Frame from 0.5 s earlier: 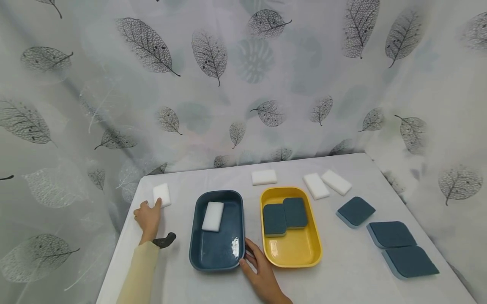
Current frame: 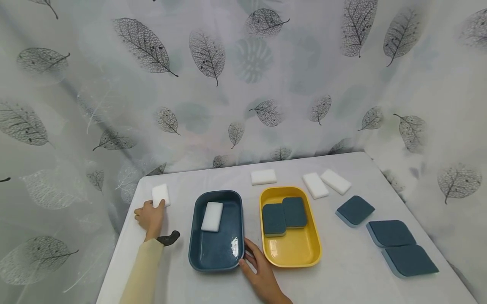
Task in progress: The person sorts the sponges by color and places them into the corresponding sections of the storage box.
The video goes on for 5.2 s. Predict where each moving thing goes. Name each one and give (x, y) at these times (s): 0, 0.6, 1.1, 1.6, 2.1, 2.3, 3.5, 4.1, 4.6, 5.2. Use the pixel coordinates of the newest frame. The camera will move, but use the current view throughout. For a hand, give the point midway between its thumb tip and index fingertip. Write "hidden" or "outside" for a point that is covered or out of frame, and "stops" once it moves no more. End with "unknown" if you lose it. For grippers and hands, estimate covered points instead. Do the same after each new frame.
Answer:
white rectangular sponge: (161, 195) (162, 195) (165, 193) (178, 198) (200, 213) (207, 214) (227, 220) (230, 215) stops
left hand: (158, 202) (159, 200) (163, 199) (176, 205) (195, 217) (203, 220) (226, 228) (227, 225) (196, 233) (194, 241)

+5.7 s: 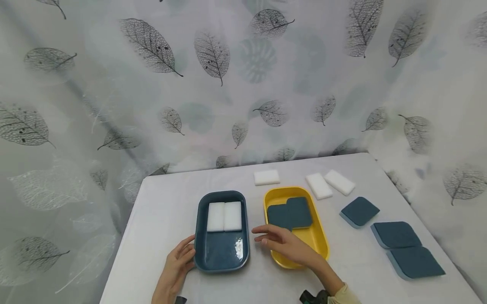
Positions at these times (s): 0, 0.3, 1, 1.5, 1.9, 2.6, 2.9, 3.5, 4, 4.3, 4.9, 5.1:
white rectangular sponge: (267, 177) (267, 177) (267, 177) (269, 171) (268, 174) (267, 174) (260, 175) (247, 184) (240, 202) (237, 215) (226, 244) (226, 249)
right hand: (259, 236) (263, 216) (270, 175) (276, 175) (275, 176) (275, 175) (269, 178) (257, 187) (252, 206) (248, 220) (237, 248) (236, 253)

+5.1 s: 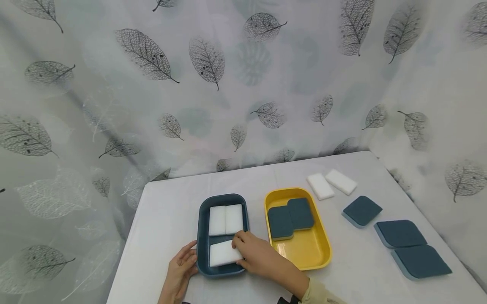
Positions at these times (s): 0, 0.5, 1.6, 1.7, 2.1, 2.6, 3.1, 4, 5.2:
white rectangular sponge: (227, 253) (224, 253) (221, 244) stops
right hand: (236, 256) (231, 256) (232, 246) (231, 246) (228, 233) (256, 208) (284, 193) (320, 183) (322, 193)

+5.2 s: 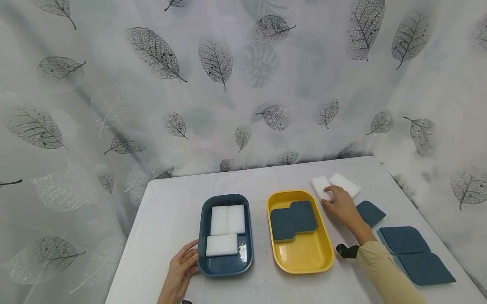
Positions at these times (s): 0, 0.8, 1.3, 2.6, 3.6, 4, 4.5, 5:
white rectangular sponge: (323, 188) (320, 186) (300, 202) (235, 221) (221, 221) stops
right hand: (326, 196) (323, 197) (305, 212) (237, 231) (220, 231) (222, 233) stops

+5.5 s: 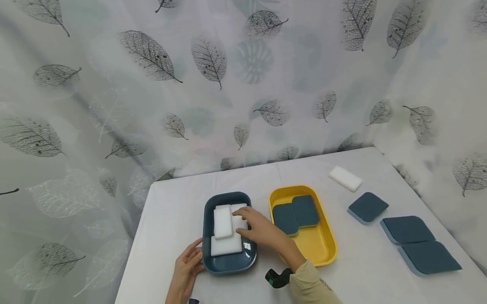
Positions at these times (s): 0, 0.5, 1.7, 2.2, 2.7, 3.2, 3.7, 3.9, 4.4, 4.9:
white rectangular sponge: (345, 178) (345, 178) (345, 178) (345, 178) (337, 175) (337, 175) (337, 176) (336, 175) (332, 173) (325, 172)
right hand: (236, 223) (264, 200) (319, 167) (335, 168) (343, 178) (347, 178) (346, 177) (343, 177) (337, 175) (331, 173)

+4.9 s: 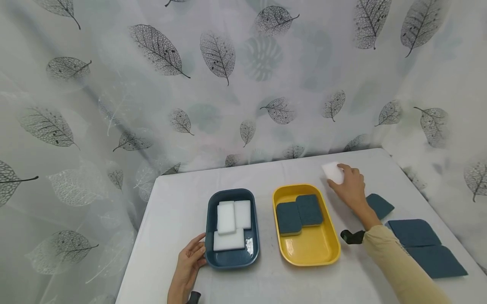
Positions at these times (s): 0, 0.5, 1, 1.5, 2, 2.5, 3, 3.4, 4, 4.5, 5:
white rectangular sponge: (334, 173) (324, 173) (309, 176) (290, 181) (267, 191) (249, 202) (242, 209) stops
right hand: (338, 174) (328, 174) (313, 177) (294, 181) (270, 187) (253, 198) (245, 204) (242, 208) (239, 212) (237, 217) (239, 226)

